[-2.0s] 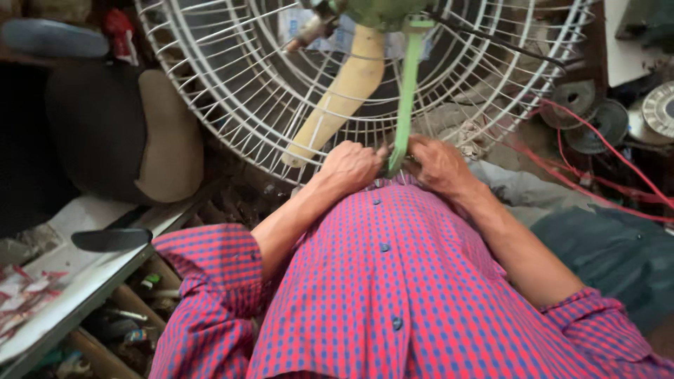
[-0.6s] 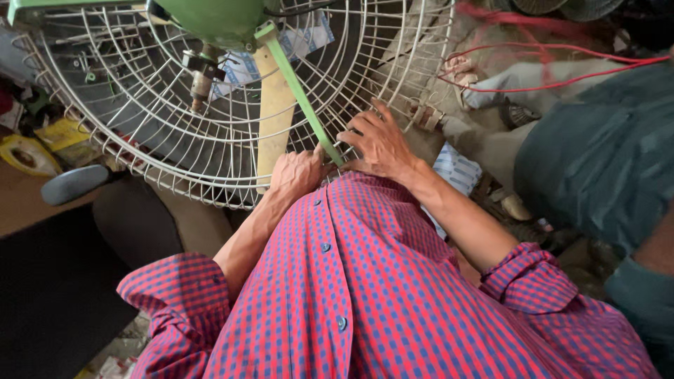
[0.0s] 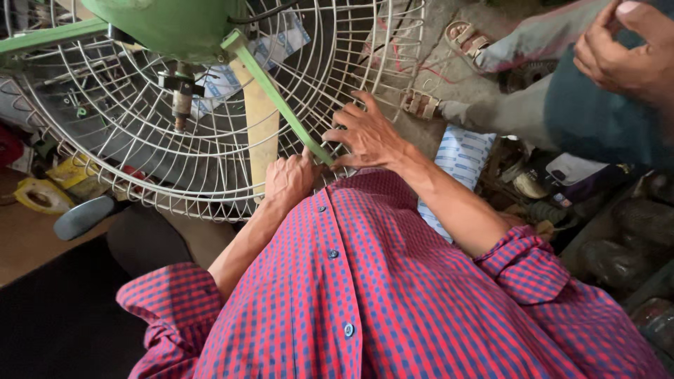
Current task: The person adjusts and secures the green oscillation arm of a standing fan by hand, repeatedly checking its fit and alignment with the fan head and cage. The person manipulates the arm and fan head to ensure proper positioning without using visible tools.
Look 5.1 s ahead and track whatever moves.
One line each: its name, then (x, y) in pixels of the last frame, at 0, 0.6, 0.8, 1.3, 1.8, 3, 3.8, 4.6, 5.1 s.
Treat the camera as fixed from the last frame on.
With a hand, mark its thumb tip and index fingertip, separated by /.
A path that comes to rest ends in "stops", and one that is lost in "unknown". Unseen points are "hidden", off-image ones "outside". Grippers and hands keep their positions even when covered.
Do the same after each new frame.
green metal fan arm: (279, 100) (283, 106) (285, 106) (300, 106) (305, 101) (309, 96) (310, 90) (298, 96) (296, 94)
left hand: (322, 166)/(308, 153) (315, 161)/(322, 151) (316, 159)/(324, 148) (325, 159)/(332, 136) (326, 157)/(332, 136) (327, 159)/(331, 135) (321, 159)/(329, 130) stops
right hand: (330, 172)/(327, 139) (334, 123)/(340, 87) (333, 87)/(345, 54) (316, 44)/(325, 36) (330, 24)/(325, 10) (334, 103)/(336, 59) (327, 123)/(301, 85) (280, 84)/(279, 65) (267, 79)/(264, 67)

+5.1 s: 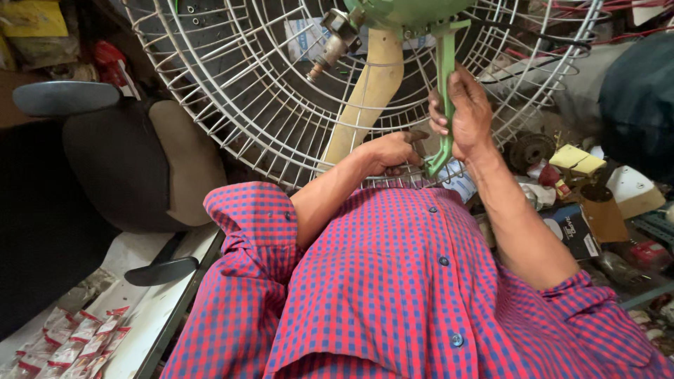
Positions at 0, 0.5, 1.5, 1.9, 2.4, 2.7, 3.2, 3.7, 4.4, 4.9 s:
green metal fan arm: (447, 98) (446, 98) (441, 94) (444, 94) (445, 95) (451, 105) (467, 91) (456, 92) (425, 113) (408, 113)
left hand: (419, 164)/(428, 136) (421, 165)/(428, 137) (417, 161)/(429, 136) (417, 160)/(426, 136) (415, 161)/(423, 136) (401, 159)/(407, 144) (412, 161)/(414, 134) (423, 162)/(433, 152) (417, 157)/(417, 158) (418, 157)/(421, 155)
right hand: (457, 77)/(443, 57) (458, 75)/(440, 62) (433, 122)/(438, 116) (435, 131)/(438, 125) (433, 145)/(440, 124) (437, 162)/(440, 136) (446, 148)/(453, 128) (445, 150)/(447, 132) (431, 172)/(429, 143) (426, 171)/(424, 141)

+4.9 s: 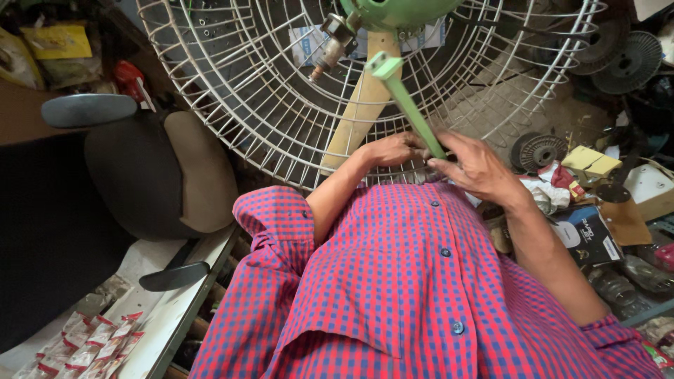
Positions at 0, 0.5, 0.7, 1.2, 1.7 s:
green metal fan arm: (412, 111) (385, 149) (380, 156) stops
left hand: (424, 154)/(428, 152) (422, 157)/(428, 150) (421, 162)/(429, 156) (427, 153)/(433, 130) (415, 162)/(425, 156)
right hand: (430, 164)/(427, 136) (426, 181)/(415, 147) (424, 185)/(414, 148) (425, 184)/(421, 147) (426, 190)/(422, 164)

